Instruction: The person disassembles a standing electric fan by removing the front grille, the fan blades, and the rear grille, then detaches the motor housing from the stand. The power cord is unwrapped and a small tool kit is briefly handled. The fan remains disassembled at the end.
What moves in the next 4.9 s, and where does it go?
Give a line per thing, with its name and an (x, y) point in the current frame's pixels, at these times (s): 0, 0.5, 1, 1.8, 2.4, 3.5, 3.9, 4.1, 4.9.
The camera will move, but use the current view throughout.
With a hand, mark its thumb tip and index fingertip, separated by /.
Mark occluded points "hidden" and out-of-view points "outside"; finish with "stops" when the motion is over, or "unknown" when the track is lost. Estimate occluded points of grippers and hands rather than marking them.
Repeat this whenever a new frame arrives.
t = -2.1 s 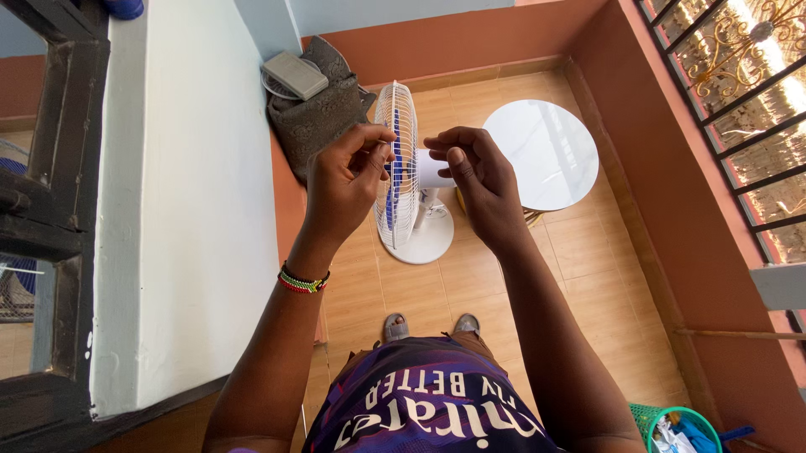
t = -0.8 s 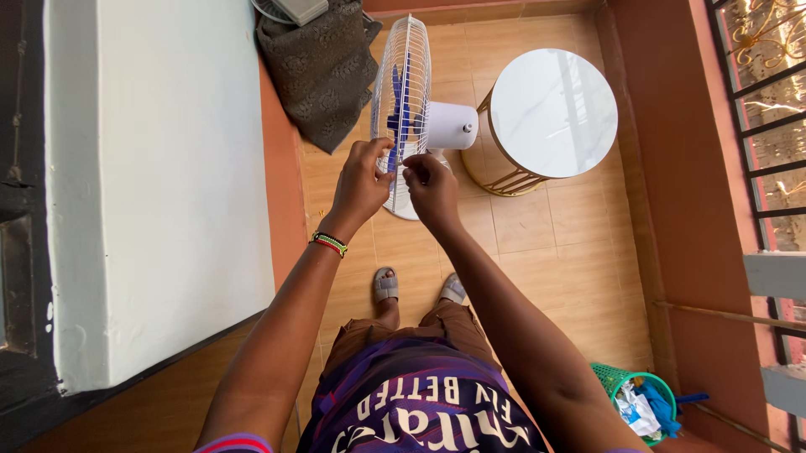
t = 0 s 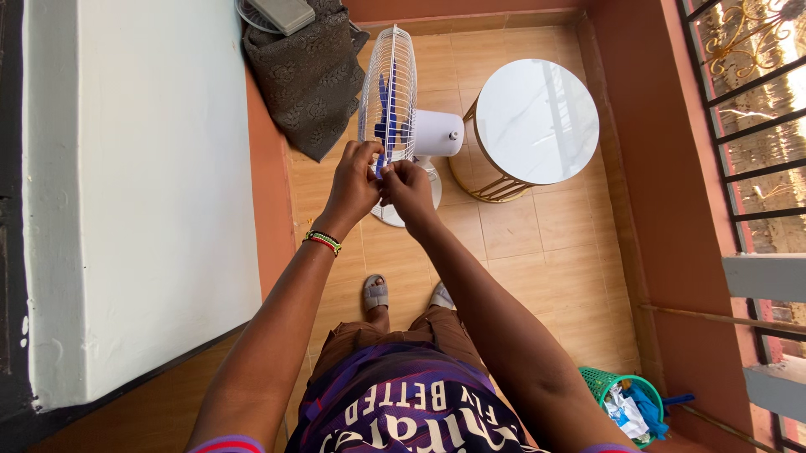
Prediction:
white standing fan: (424, 132) (424, 132) (411, 127) (422, 117) (422, 113) (436, 100) (431, 95) (431, 95) (531, 70)
white wire front grille: (370, 113) (370, 113) (367, 109) (379, 95) (374, 100) (380, 91) (375, 100) (375, 100) (463, 85)
left hand: (381, 173)/(383, 149) (379, 171)/(384, 148) (389, 100)/(374, 70) (407, 85)/(383, 35) (405, 84)/(384, 37) (391, 72)/(379, 70) (365, 159)/(359, 166) (371, 172)/(382, 177) (484, 157)/(452, 126)
right hand: (383, 166)/(382, 175) (394, 156)/(386, 160) (436, 104)/(431, 108) (398, 26)/(396, 20) (409, 35)/(393, 19) (387, 131)/(394, 96) (401, 121)/(417, 103) (413, 142)/(424, 130) (462, 176)/(461, 169)

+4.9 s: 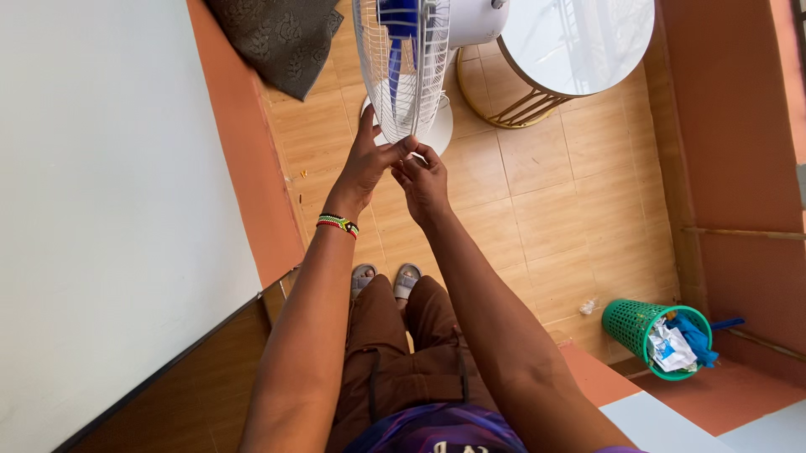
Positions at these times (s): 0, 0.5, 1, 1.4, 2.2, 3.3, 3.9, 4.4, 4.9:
white standing fan: (460, 18) (506, 15) (506, 20) (483, 54) (472, 65) (471, 127) stops
white wire front grille: (375, 44) (418, 37) (418, 38) (400, 53) (394, 43) (400, 270) (626, 344) outside outside
round white grille cap: hidden hidden hidden hidden hidden (371, 248) (576, 314) (698, 281) (707, 170)
left hand: (412, 138)/(382, 96) (446, 115)/(405, 104) (429, 117)/(408, 120) (385, 120)/(403, 125) (389, 135)/(396, 131) (431, 120)/(436, 55) (646, 165)/(593, 172) outside/(801, 180) (669, 90)/(625, 116)
right hand: (407, 155)/(407, 146) (423, 145)/(425, 143) (436, 158)/(436, 161) (419, 143)/(442, 107) (393, 133)/(395, 126) (447, 197)/(441, 207) (671, 261)/(683, 261) (794, 255)/outside (802, 231)/outside

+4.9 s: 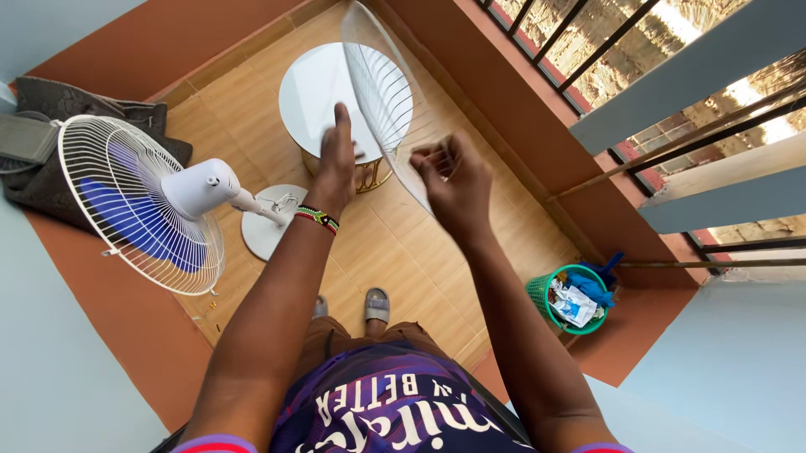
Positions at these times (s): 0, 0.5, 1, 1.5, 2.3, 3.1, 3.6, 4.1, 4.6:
white wire front grille: (384, 111) (346, 92) (371, 97) (375, 97) (350, 96) (363, 92) (427, 85) (339, 102) (354, 102)
round white grille cap: (361, 148) (345, 87) (373, 96) (372, 93) (352, 93) (346, 86) (376, 84) (339, 100) (340, 96)
left hand: (338, 109)/(351, 132) (288, 75)/(343, 67) (355, 123)/(378, 111) (361, 107)/(377, 85) (305, 83)/(351, 87) (320, 73)/(353, 60) (398, 101)/(340, 53) (297, 99)/(339, 96) (326, 106)/(347, 97)
right hand: (416, 157)/(436, 161) (370, 208)/(371, 165) (344, 154)/(344, 115) (356, 139)/(353, 110) (335, 139)/(334, 97) (366, 108)/(365, 76) (400, 110)/(389, 93) (342, 116)/(335, 102) (331, 113)/(333, 89)

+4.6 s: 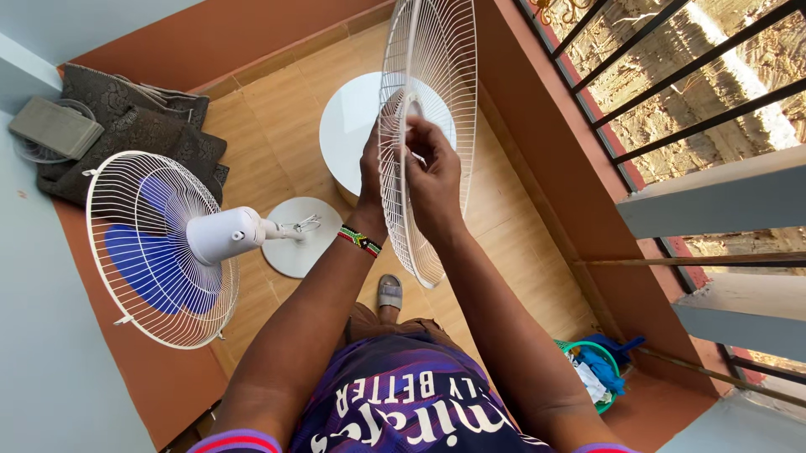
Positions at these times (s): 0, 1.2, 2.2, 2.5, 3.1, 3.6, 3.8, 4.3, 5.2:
white wire front grille: (418, 132) (399, 145) (444, 140) (478, 151) (452, 166) (455, 169) (457, 169) (457, 131) (490, 84)
round white grille cap: (405, 126) (402, 148) (383, 146) (364, 116) (430, 147) (400, 162) (400, 162) (386, 141) (492, 127)
left hand: (386, 130)/(408, 123) (342, 125)/(380, 122) (355, 127)/(390, 123) (358, 117)/(358, 92) (429, 145)/(456, 112) (410, 159)/(432, 119) (370, 137)/(359, 88) (342, 138)/(348, 141) (418, 155)/(410, 147)
right hand: (398, 145)/(402, 120) (396, 187)/(383, 150) (414, 147)/(406, 134) (443, 153)/(450, 162) (419, 182)/(425, 183) (418, 190)/(431, 189) (421, 190)/(433, 190) (400, 176)/(395, 136) (506, 211)/(541, 197)

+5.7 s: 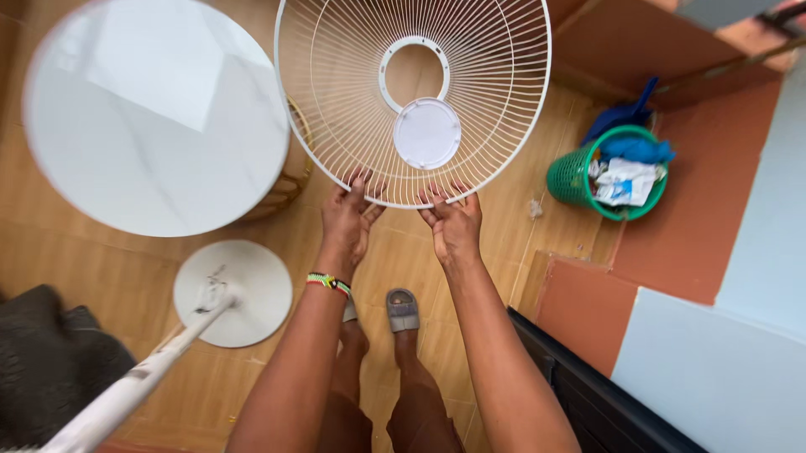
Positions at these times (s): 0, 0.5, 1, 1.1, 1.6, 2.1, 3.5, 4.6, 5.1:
white standing fan: (107, 409) (107, 409) (107, 409) (107, 409) (107, 409) outside outside hidden outside
white wire front grille: (414, 73) (434, 104) (336, 341) stops
round white grille cap: (427, 133) (431, 145) (441, 169) stops
left hand: (360, 182)/(362, 170) (393, 161)/(392, 159) (387, 180)/(386, 180) (376, 195)/(379, 197) (250, 332)/(261, 325) (118, 417)/(147, 403) (136, 338)/(106, 316) (23, 215)/outside (71, 188)/(39, 166)
right hand: (438, 197)/(452, 180) (434, 167)/(441, 161) (438, 181)/(451, 183) (433, 190)/(445, 185) (158, 278)/(173, 237) outside unknown

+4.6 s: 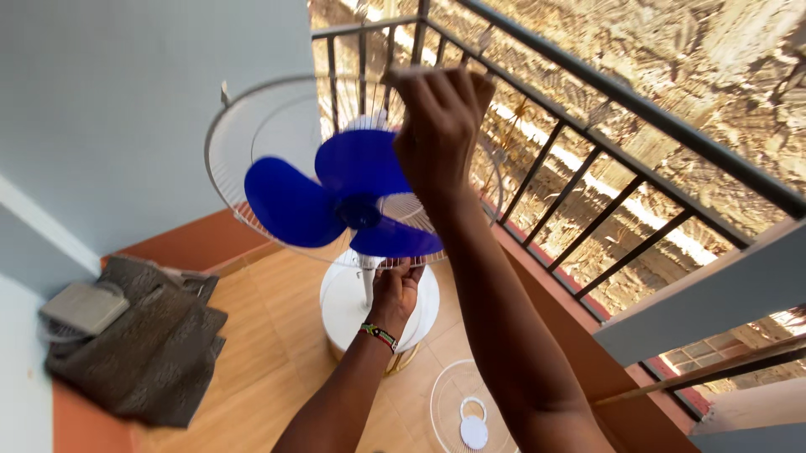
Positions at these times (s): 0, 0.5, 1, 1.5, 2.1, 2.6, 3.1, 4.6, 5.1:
white standing fan: (368, 182) (370, 175) (378, 180) (412, 151) (406, 124) (403, 135) (351, 171) stops
blue three-blade propeller: (356, 205) (363, 200) (375, 205) (418, 194) (425, 159) (423, 175) (387, 184) (390, 198) (397, 197)
dark blue blade nut: (358, 214) (364, 206) (376, 211) (423, 203) (432, 164) (429, 183) (391, 191) (396, 216) (403, 220)
left hand: (408, 257)/(400, 245) (403, 256)/(398, 245) (391, 258)/(392, 251) (362, 238)/(369, 237) (365, 223)/(369, 206) (363, 225)/(368, 222) (344, 232)/(344, 229) (337, 216)/(345, 202) (342, 228)/(351, 209)
right hand: (419, 75)/(388, 76) (429, 98)/(404, 96) (454, 130)/(448, 85) (415, 275)/(433, 266) (413, 231)/(424, 219) (411, 236)/(415, 226) (398, 253)/(411, 247) (385, 221)/(404, 215) (386, 222)/(412, 221)

